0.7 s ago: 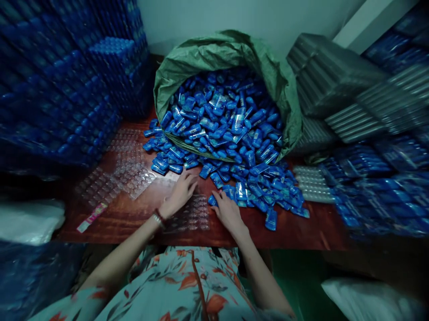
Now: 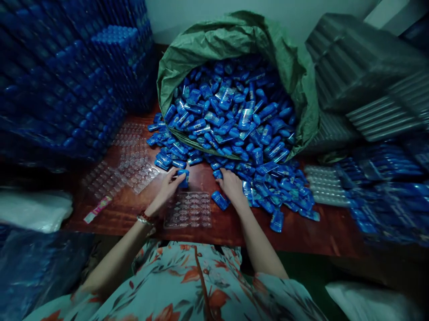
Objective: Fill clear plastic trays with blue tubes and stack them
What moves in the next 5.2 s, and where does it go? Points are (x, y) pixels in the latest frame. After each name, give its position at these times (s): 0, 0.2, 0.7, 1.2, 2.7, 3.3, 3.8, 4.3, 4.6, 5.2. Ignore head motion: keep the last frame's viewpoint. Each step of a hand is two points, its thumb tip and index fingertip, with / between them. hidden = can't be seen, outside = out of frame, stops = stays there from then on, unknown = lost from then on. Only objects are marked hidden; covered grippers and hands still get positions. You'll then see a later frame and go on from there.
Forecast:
blue tube: hidden (166, 188) (166, 190) (172, 191) (179, 190) stops
blue tube: (218, 174) (214, 176) (203, 193) (194, 193) (191, 191) stops
blue tube: hidden hidden hidden hidden (180, 164) (174, 161) (175, 201) (183, 198) (183, 195) (178, 196)
blue tube: hidden hidden hidden (217, 194) (214, 195) (196, 203) (193, 199) (193, 199) (192, 197) (189, 197)
right hand: (219, 178)/(220, 172) (216, 180)/(216, 171) (209, 201)/(209, 189) (199, 196)/(199, 193) (215, 199)/(216, 191) (205, 207)/(194, 200) (204, 206)/(193, 203) (201, 204)/(191, 200) (199, 203)/(190, 197) (168, 164)/(156, 161)

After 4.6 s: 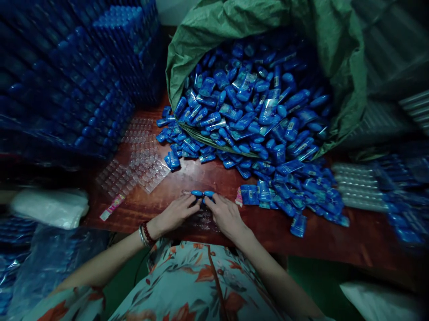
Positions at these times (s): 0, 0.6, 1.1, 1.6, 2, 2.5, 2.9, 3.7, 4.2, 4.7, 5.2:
blue tube: (198, 200) (191, 209) stops
blue tube: hidden (165, 157) (165, 169) (189, 212) (193, 208) (193, 215) stops
blue tube: hidden (165, 153) (190, 175) (200, 218) (207, 214) (207, 219) stops
blue tube: hidden hidden hidden hidden hidden (253, 197) (242, 225) (186, 219) (191, 215) (193, 217) (195, 220)
blue tube: hidden hidden hidden hidden hidden (269, 197) (252, 215) (197, 228) (205, 220) (207, 221) (209, 223)
blue tube: hidden hidden hidden hidden hidden hidden hidden hidden hidden (233, 194) (251, 196)
left hand: (193, 209)/(204, 203) (171, 162)/(171, 152) (171, 171)/(173, 164) (186, 211)/(193, 206) (191, 211)/(200, 205) (246, 200)/(248, 182) (231, 217)/(243, 214) (187, 219)/(196, 213) (190, 215)/(198, 205) (215, 193)/(225, 191) (238, 205)/(244, 198)
right hand: (212, 205)/(203, 199) (179, 164)/(167, 160) (212, 174)/(209, 160) (218, 217)/(207, 210) (203, 212)/(199, 206) (260, 202)/(251, 187) (251, 202)/(249, 190) (215, 215)/(207, 208) (206, 214)/(202, 204) (240, 197)/(241, 190) (249, 198)/(254, 189)

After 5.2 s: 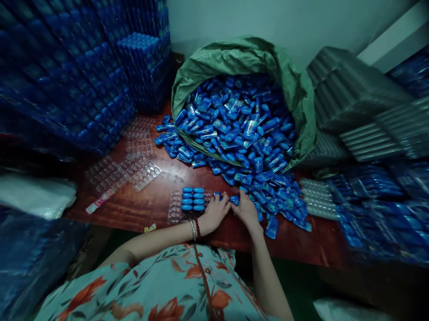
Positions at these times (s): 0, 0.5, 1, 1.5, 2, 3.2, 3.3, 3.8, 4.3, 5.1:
clear plastic tray: (190, 208) (190, 208) (190, 208) (193, 197) stops
blue tube: (218, 196) (190, 213) (184, 211) (187, 195) stops
blue tube: (234, 200) (210, 213) (195, 213) (198, 199) stops
blue tube: hidden hidden hidden hidden (199, 162) (166, 207) (172, 210) (180, 211) (183, 211) (186, 207)
blue tube: hidden hidden hidden hidden (218, 182) (224, 205) (219, 212) (215, 221) (211, 218) (213, 211)
left hand: (222, 205)/(228, 200) (181, 223)/(189, 217) (179, 222)/(189, 216) (181, 196)/(187, 191) (193, 168)/(202, 164) (162, 208)/(159, 202) (167, 213)/(164, 208) (173, 209)/(175, 202) (174, 218)/(182, 208) (178, 214)/(193, 208)
right hand: (233, 200)/(237, 193) (217, 220)/(213, 210) (198, 220)/(191, 219) (209, 200)/(207, 193) (214, 189)/(213, 177) (226, 206)/(227, 201) (221, 215)/(224, 210) (219, 214)/(218, 213) (214, 218)/(215, 210) (216, 214)/(215, 219)

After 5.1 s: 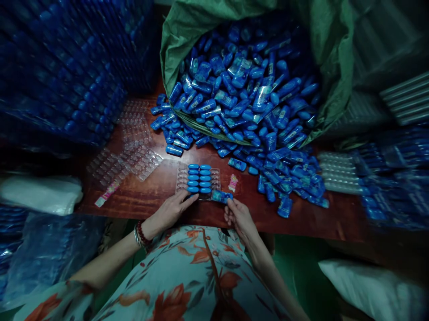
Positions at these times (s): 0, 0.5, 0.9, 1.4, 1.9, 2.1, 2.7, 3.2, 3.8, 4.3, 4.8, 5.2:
blue tube: (222, 197) (208, 195) (205, 195) (201, 204) stops
blue tube: (174, 151) (174, 151) (174, 151) (174, 151) (181, 157) (178, 161) (175, 161) (174, 163) (180, 163) (182, 162) (180, 171) (178, 170)
blue tube: (237, 164) (237, 164) (237, 164) (237, 164) (233, 167) (235, 173) (220, 164) (224, 171) (219, 165) (215, 165) (215, 177) (214, 176)
left hand: (185, 202)/(200, 195) (187, 200)/(201, 194) (186, 200)/(202, 190) (183, 183)/(191, 173) (178, 160)/(182, 155) (174, 162)/(177, 158) (176, 162)/(178, 159) (170, 161)/(170, 156) (178, 167)/(181, 161) (179, 166)/(187, 167) (181, 170)/(185, 167) (186, 150)/(191, 143)
right hand: (225, 199)/(225, 204) (213, 197)/(211, 196) (213, 200)/(208, 196) (207, 192)/(213, 191) (235, 171)/(237, 165) (236, 174)/(237, 172) (223, 166)/(220, 161) (225, 173)/(225, 168) (220, 167)/(218, 167) (223, 167)/(219, 167) (216, 177)/(213, 171) (227, 168)/(214, 157)

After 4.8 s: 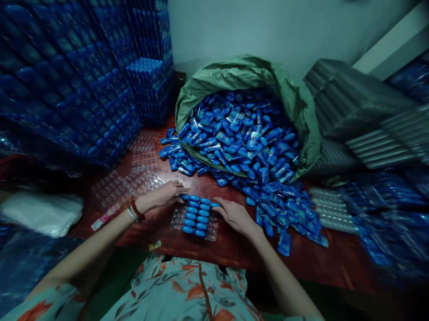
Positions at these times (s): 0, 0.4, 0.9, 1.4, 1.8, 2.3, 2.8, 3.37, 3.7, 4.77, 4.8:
blue tube: hidden (190, 172) (180, 179) (160, 190) (169, 204) (180, 201) stops
blue tube: hidden hidden (222, 192) (229, 207) (221, 214) (213, 209) stops
blue tube: hidden hidden (183, 187) (180, 179) (180, 179) (180, 179) (180, 179) (173, 188) (166, 190) (177, 209) (177, 209)
blue tube: hidden hidden hidden hidden hidden hidden (250, 201) (250, 200) (235, 197) (224, 214) (223, 216)
left hand: (184, 195)/(187, 193) (188, 177)/(194, 171) (177, 188)/(188, 181) (167, 193)/(164, 183) (167, 205)/(168, 200) (179, 206)/(186, 203) (177, 188)/(181, 184) (172, 191)/(180, 190) (167, 191)/(167, 189) (172, 214)/(180, 209) (172, 213)/(180, 209)
right hand: (215, 205)/(213, 199) (226, 196)/(214, 186) (219, 194)/(226, 182) (231, 210)/(231, 203) (229, 219)/(227, 211) (221, 215)/(210, 212) (233, 206)/(226, 196) (247, 202)/(248, 192) (236, 202)/(236, 194) (227, 219)/(225, 212) (225, 221)/(223, 214)

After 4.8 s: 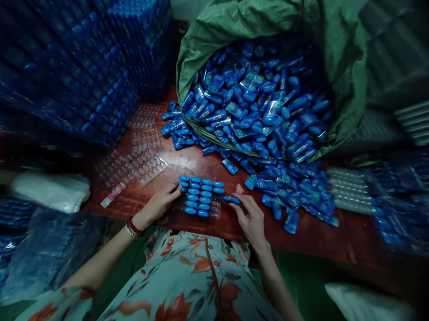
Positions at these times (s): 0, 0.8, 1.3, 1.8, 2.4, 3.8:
blue tube: (232, 200) (219, 197) (216, 196) stops
blue tube: hidden hidden (200, 150) (200, 153) (175, 196) (180, 196)
blue tube: (230, 166) (230, 166) (227, 165) (241, 201) (215, 204) (217, 194)
left hand: (177, 194)/(185, 190) (178, 196)/(186, 189) (201, 153)/(200, 153) (198, 157)/(199, 157) (172, 198)/(175, 196) (186, 150)/(192, 142)
right hand: (233, 202)/(230, 195) (221, 203)/(209, 195) (229, 171)/(228, 162) (245, 206)/(245, 200) (224, 210)/(210, 203) (230, 187)/(221, 178)

